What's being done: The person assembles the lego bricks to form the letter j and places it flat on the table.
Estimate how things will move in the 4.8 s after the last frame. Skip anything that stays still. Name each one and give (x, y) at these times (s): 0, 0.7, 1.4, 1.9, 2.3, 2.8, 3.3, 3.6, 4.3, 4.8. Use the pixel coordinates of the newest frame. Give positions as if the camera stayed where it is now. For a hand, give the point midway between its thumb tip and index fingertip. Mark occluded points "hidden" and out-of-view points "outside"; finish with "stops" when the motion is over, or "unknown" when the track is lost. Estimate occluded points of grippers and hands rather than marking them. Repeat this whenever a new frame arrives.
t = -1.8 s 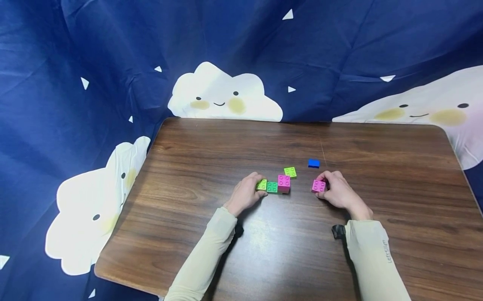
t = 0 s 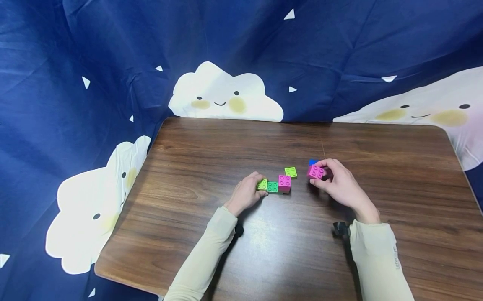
pink square lego brick: (316, 172) (300, 172) (289, 177) (285, 179) stops
right hand: (319, 173) (303, 173) (291, 177) (288, 179) stops

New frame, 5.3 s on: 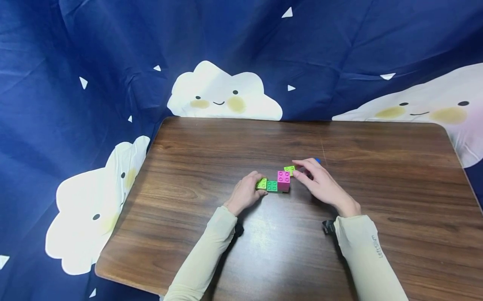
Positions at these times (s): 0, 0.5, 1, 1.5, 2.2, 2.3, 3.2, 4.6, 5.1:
lime green square lego brick: (290, 171) (288, 170) (294, 178) (296, 182) (298, 179) (300, 176) (303, 170) (298, 165) (291, 169)
right hand: (298, 168) (296, 174) (298, 177) (299, 181) (301, 178) (302, 176) (307, 169) (304, 165) (297, 169)

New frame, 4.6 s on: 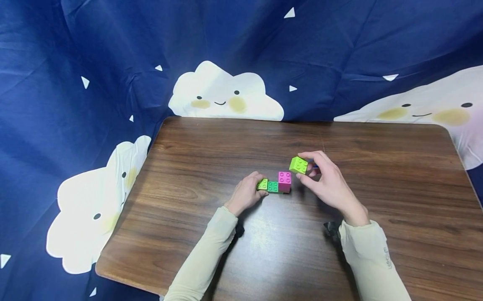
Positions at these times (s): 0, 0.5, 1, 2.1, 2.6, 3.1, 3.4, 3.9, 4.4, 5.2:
lime green square lego brick: (299, 166) (292, 170) (289, 174) (286, 176) (285, 175) (285, 176) (285, 176) (285, 176) (285, 176) (288, 179)
right hand: (305, 166) (298, 170) (294, 174) (291, 177) (289, 176) (289, 178) (289, 178) (289, 178) (288, 178) (294, 188)

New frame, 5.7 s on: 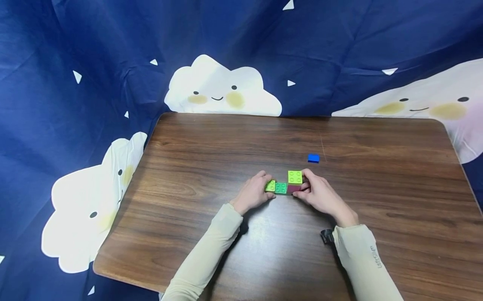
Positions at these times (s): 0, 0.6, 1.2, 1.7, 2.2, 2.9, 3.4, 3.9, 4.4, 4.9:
pink square lego brick: (294, 186) (299, 178) (300, 170) stops
lime green square lego brick: (295, 177) (300, 168) (300, 160) stops
blue lego brick: (313, 158) (313, 158) (313, 158) (313, 158) (313, 158) (313, 158) (313, 158) (313, 157) (311, 155) (303, 153)
right hand: (301, 186) (306, 182) (308, 180) (308, 182) (308, 184) (314, 180) (326, 167) (324, 156) (319, 155) (314, 151)

